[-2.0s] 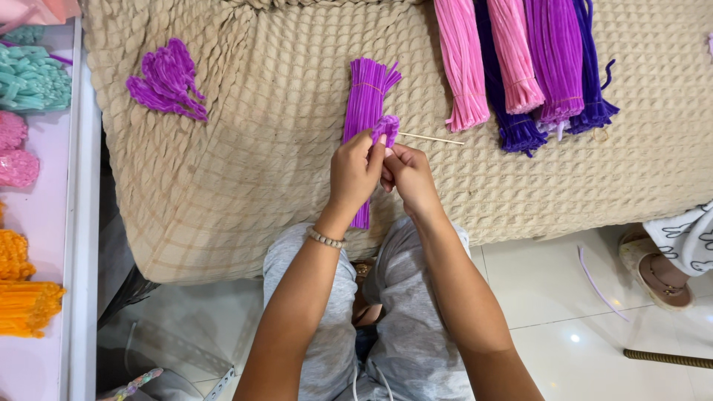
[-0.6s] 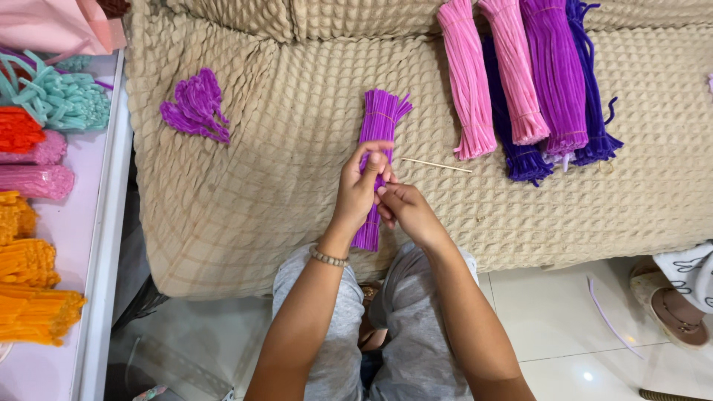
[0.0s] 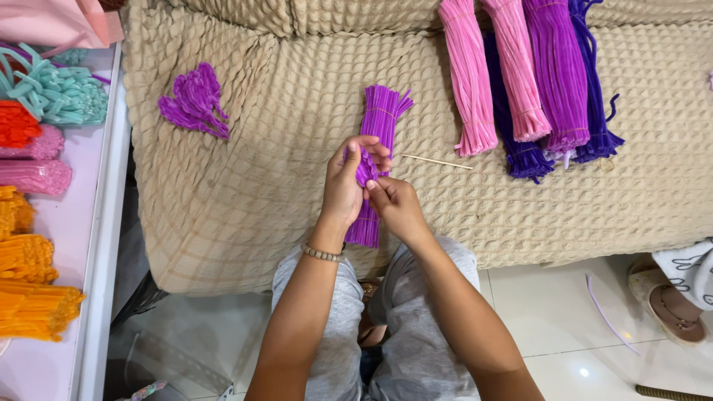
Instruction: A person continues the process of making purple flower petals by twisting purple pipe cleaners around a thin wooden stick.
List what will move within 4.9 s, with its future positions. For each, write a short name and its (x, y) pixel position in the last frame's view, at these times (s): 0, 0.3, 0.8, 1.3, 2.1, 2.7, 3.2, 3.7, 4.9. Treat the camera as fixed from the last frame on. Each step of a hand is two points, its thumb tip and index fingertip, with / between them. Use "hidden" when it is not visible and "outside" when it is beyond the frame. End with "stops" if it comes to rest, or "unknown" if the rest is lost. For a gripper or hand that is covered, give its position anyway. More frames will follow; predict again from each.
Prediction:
purple pipe cleaner petal: (367, 169) (378, 176) (371, 159) (371, 147) (365, 140) (403, 168) (400, 177) (395, 172) (380, 174)
left hand: (352, 141)/(376, 139) (375, 146)/(403, 141) (375, 146)/(393, 155) (383, 148)/(389, 165) (384, 149)/(391, 158) (412, 186)/(411, 187) (410, 186)/(407, 189) (402, 176)/(403, 175) (388, 158)/(390, 159)
right hand: (368, 180)/(365, 201) (373, 182)/(368, 195) (374, 179)/(371, 198) (376, 178)/(372, 195) (372, 181)/(362, 183) (402, 159)/(404, 154) (397, 162)/(404, 156) (397, 160)/(404, 154) (384, 182)/(383, 187)

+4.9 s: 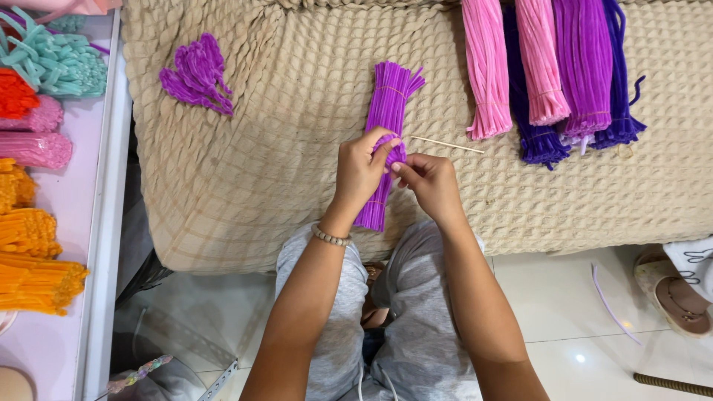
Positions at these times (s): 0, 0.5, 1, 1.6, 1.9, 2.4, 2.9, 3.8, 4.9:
purple pipe cleaner petal: (391, 153) (366, 125) (159, 96) (173, 102) stops
bundle of purple pipe cleaners: (381, 143) (381, 143) (381, 143) (371, 152) (384, 138) (401, 151) (402, 164) (401, 167) (395, 162)
left hand: (397, 137)/(399, 139) (372, 126)/(374, 126) (179, 99)/(160, 98) (381, 133)/(343, 109) (400, 141)/(371, 124) (403, 119)/(388, 86) (416, 129)/(401, 107) (420, 126)/(408, 111) (428, 149)/(411, 118)
right hand: (392, 164)/(391, 168) (391, 156)/(387, 156) (381, 165)/(374, 165) (377, 155)/(375, 150) (395, 137)/(407, 131) (370, 153)/(389, 123) (399, 116)/(414, 111) (414, 115)/(420, 113) outside

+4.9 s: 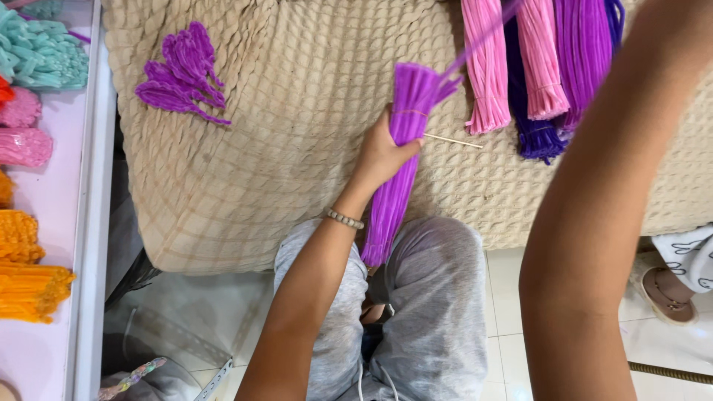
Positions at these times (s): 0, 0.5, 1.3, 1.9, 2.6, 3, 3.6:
bundle of purple pipe cleaners: (399, 163) (384, 157) (397, 164) (386, 158) (398, 168) (401, 167) (361, 158)
single purple pipe cleaner: (477, 45) (411, 106) (402, 53) stops
single purple pipe cleaner: hidden hidden (433, 85) (419, 77) stops
single purple pipe cleaner: hidden hidden hidden hidden hidden (423, 92) (516, 15)
left hand: (429, 148)/(413, 116) (401, 123)/(387, 101) (423, 136)/(408, 112) (409, 127)/(387, 105) (426, 142)/(408, 115) (427, 144)/(409, 118) (359, 111)/(308, 84)
right hand: outside (417, 168)/(401, 162) (472, 14)/(469, 21) (439, 142)/(437, 144) (424, 92)/(427, 73) (421, 79)/(428, 72) (504, 70)/(498, 83)

